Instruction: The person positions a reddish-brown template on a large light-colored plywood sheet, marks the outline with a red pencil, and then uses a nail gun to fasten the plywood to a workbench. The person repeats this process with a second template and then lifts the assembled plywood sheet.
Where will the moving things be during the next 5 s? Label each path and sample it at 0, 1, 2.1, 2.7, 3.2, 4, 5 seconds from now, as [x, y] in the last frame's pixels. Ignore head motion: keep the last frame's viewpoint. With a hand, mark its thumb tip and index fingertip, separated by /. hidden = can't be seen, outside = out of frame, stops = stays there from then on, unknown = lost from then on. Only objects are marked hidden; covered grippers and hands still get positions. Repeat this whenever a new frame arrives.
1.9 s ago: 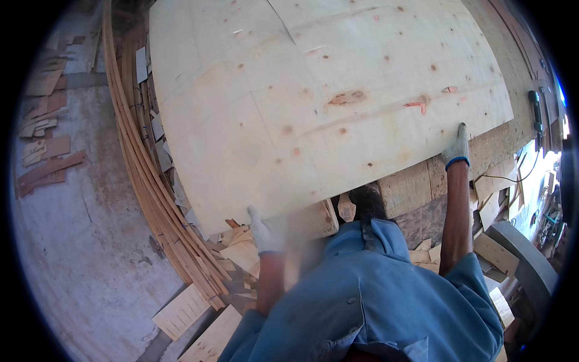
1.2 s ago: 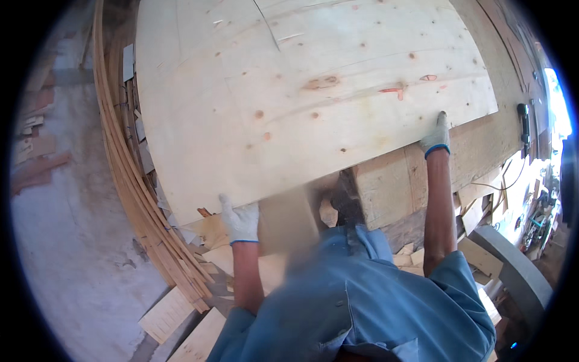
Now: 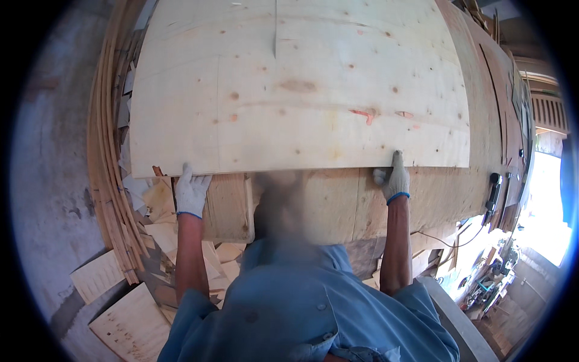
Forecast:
wide knotty plywood panel: [371, 72] [379, 75] [380, 73] [380, 69] [380, 70] [382, 63] [386, 65]
narrow pale plywood panel: [204, 81] [205, 104] [200, 106] [202, 112] [202, 117] [209, 74] [209, 62]
left hand: [187, 164]/[190, 160] [188, 163]/[193, 162] [221, 142]/[213, 130] [221, 137]/[213, 123] [219, 133]/[213, 124] [217, 135]/[210, 123] [208, 168]/[204, 154]
right hand: [398, 152]/[386, 154] [396, 157]/[387, 166] [346, 144]/[351, 140] [347, 140]/[352, 135] [345, 138]/[350, 134] [351, 177]/[360, 164] [362, 198]/[367, 193]

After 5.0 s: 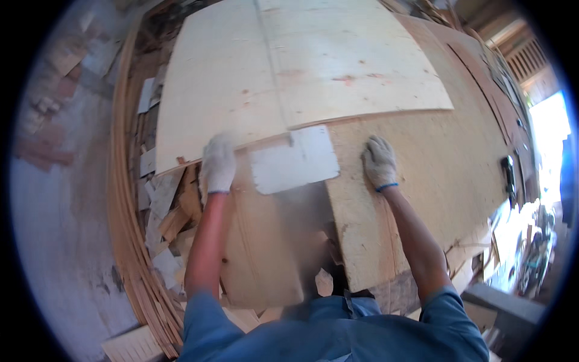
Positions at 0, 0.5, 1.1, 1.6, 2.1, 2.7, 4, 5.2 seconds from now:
wide knotty plywood panel: [348, 56] [348, 56] [355, 61] [354, 68] [347, 73] [364, 74] [467, 112] [483, 103]
narrow pale plywood panel: [220, 80] [220, 80] [220, 80] [220, 80] [220, 80] [220, 80] [220, 80] [231, 87]
left hand: [228, 145]/[225, 138] [361, 146]/[364, 146] [370, 114]/[371, 115] [380, 119]/[378, 119] [369, 109]/[368, 109] [397, 140]/[401, 131] [493, 182]/[493, 188] [188, 153]/[196, 154]
right hand: [368, 152]/[371, 146] [407, 133]/[408, 126] [445, 100]/[441, 106] [449, 95]/[446, 107] [443, 90]/[438, 97] [465, 110]/[462, 115] [524, 187]/[525, 181] [406, 207]/[408, 202]

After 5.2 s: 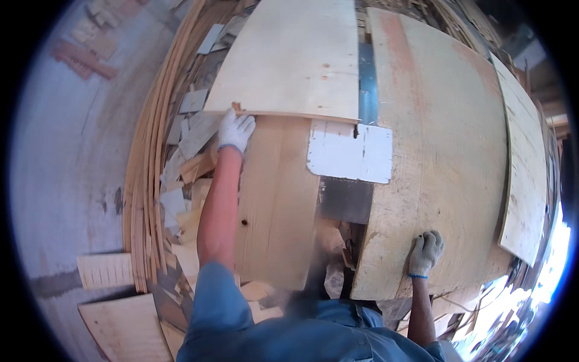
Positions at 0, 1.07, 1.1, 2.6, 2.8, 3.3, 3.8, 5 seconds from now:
narrow pale plywood panel: [294, 54] [283, 120] [284, 134] outside outside outside outside outside
left hand: [229, 109]/[237, 111] [214, 198]/[202, 192] [215, 209]/[204, 203] [224, 330]/[229, 324] [224, 337]/[229, 331] [216, 334]/[220, 326] [210, 350]/[215, 345] [190, 331]/[194, 328]
right hand: [422, 239]/[426, 235] [423, 236]/[426, 234] [423, 235]/[426, 234] [343, 346]/[348, 345] [337, 357]/[341, 355] outside/[329, 361] outside outside

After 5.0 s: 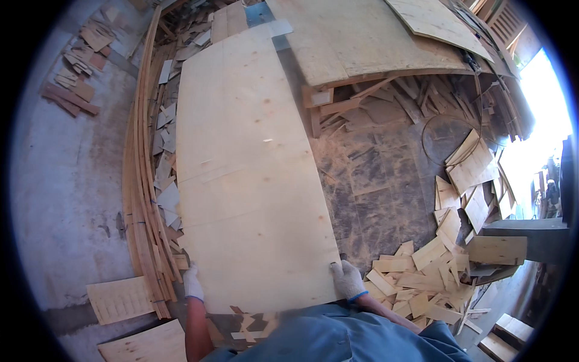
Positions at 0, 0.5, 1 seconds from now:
narrow pale plywood panel: [249, 167] [243, 163] [244, 156]
right hand: [333, 267]/[336, 269] [322, 268]/[321, 264] [330, 255]/[333, 258]

